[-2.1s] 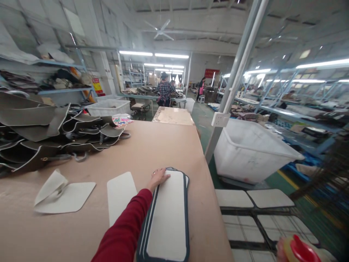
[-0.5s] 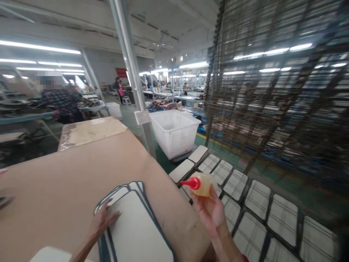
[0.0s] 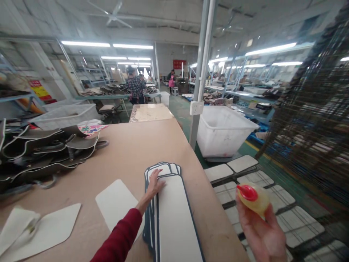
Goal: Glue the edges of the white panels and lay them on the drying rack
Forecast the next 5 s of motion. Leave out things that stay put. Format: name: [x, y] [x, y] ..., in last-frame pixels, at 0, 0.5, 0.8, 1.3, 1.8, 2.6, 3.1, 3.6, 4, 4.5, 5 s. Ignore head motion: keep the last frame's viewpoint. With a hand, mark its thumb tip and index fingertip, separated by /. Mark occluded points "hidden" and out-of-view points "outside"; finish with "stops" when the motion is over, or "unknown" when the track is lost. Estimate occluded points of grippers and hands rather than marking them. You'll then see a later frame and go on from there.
glue squeeze bottle with red nozzle: [253, 199] [246, 189] [237, 186] [237, 184] [188, 186] [230, 170] outside outside outside [339, 178] outside
white panel with dark blue border: [176, 220] [177, 218] [175, 217] [175, 218] [172, 215] [188, 191] [194, 205] [219, 232] [222, 237] [194, 237] outside
left hand: [163, 181]/[163, 174] [162, 183]/[162, 180] [162, 178]/[159, 175] [160, 194]/[154, 190] [158, 196]/[154, 198] [183, 166]/[184, 166] [230, 201]/[234, 205] [290, 258]/outside outside outside/[258, 261] outside
right hand: [263, 201]/[249, 190] [254, 193]/[242, 183] [245, 187]/[234, 180] [244, 185]/[234, 179] [193, 184]/[188, 182] [239, 169]/[228, 162] outside/[346, 149] outside unknown

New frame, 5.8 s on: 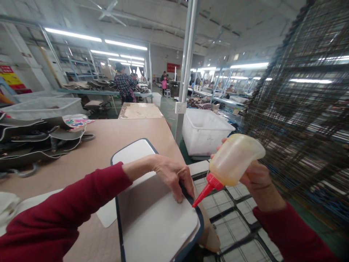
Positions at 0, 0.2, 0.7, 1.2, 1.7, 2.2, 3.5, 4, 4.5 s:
glue squeeze bottle with red nozzle: [233, 161] [227, 159] [226, 159] [236, 160] [239, 163] [234, 160] hidden [235, 173] hidden
white panel with dark blue border: [153, 204] [147, 202] [146, 201] [142, 198] [140, 194] [139, 193] [135, 194] [135, 189] [134, 190]
left hand: [187, 220]/[192, 214] [176, 217]/[186, 211] [175, 209]/[186, 206] [173, 193]/[182, 195] [170, 178]/[177, 179] [168, 172]/[173, 174] [164, 166]/[170, 167] [162, 163]/[168, 163] [161, 155]/[165, 154]
right hand: [246, 159]/[227, 141] [238, 159]/[222, 140] [236, 157]/[221, 139] [248, 164]/[233, 142] [247, 167]/[248, 144] [240, 163]/[241, 143] unknown

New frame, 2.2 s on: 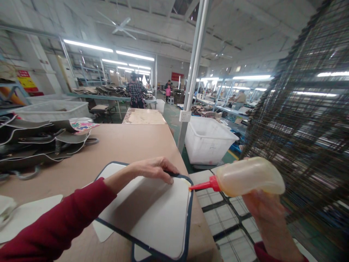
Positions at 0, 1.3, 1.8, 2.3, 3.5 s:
glue squeeze bottle with red nozzle: [245, 178] hidden [246, 192] hidden [238, 177]
white panel with dark blue border: [143, 209] [137, 208] [138, 203] [137, 203] [153, 203]
left hand: [174, 186]/[179, 188] [169, 178]/[175, 179] [167, 174]/[173, 175] [165, 165]/[170, 164] [167, 161]/[166, 159]

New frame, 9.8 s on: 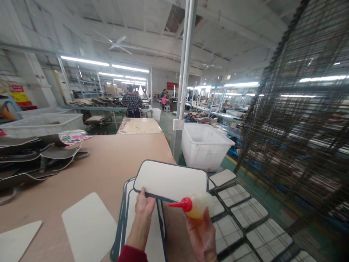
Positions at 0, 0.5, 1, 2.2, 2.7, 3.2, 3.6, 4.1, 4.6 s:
glue squeeze bottle with red nozzle: [198, 205] [202, 208] [213, 207] [240, 202] [246, 210] [247, 222] [244, 228] [239, 232] [222, 235]
white panel with dark blue border: [171, 183] [173, 185] [184, 181] [153, 196] [153, 195] [151, 193] [150, 190] [151, 187] [150, 182]
right hand: [207, 205]/[200, 199] [211, 210]/[204, 201] [223, 209]/[216, 199] [247, 204]/[242, 188] [250, 214]/[252, 203] [242, 225]/[253, 211] [238, 236]/[252, 211] [230, 245]/[245, 214] [224, 246]/[232, 213]

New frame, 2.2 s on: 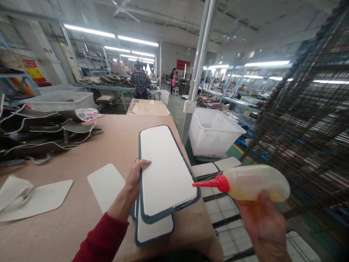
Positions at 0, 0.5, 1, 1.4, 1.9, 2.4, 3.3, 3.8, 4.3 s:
glue squeeze bottle with red nozzle: [252, 183] [257, 191] [256, 201] [252, 206] [247, 208] [229, 208] [242, 148] [243, 168] [248, 166]
white panel with dark blue border: [164, 170] [164, 170] [163, 168] [161, 165] [162, 163] [161, 158] [161, 177] hidden hidden
left hand: [151, 163]/[152, 162] [149, 162]/[149, 162] [151, 163]/[152, 161] [150, 161]/[148, 158] [151, 160]/[146, 158] [151, 157]/[146, 156] [152, 158]/[151, 160] unknown
right hand: [261, 185]/[256, 172] [262, 194]/[264, 186] [251, 203]/[263, 193] [246, 210]/[263, 193] [237, 216]/[255, 195] [231, 217]/[241, 192] [248, 152]/[249, 138] [250, 171]/[247, 151] [260, 171]/[247, 160]

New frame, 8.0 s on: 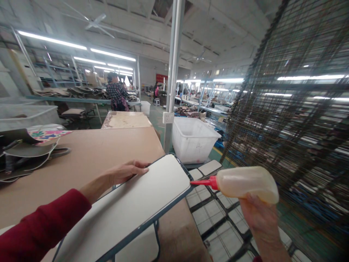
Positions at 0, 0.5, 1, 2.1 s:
glue squeeze bottle with red nozzle: [244, 183] [241, 184] [235, 183] [229, 183]
white panel with dark blue border: [133, 206] [141, 207] [144, 208] [151, 205]
left hand: [151, 172]/[157, 171] [153, 173]/[159, 170] [154, 172]/[160, 170] [160, 165]/[163, 165]
right hand: [245, 189]/[251, 179] [243, 187]/[252, 180] [234, 186]/[244, 178] [224, 190]/[232, 180]

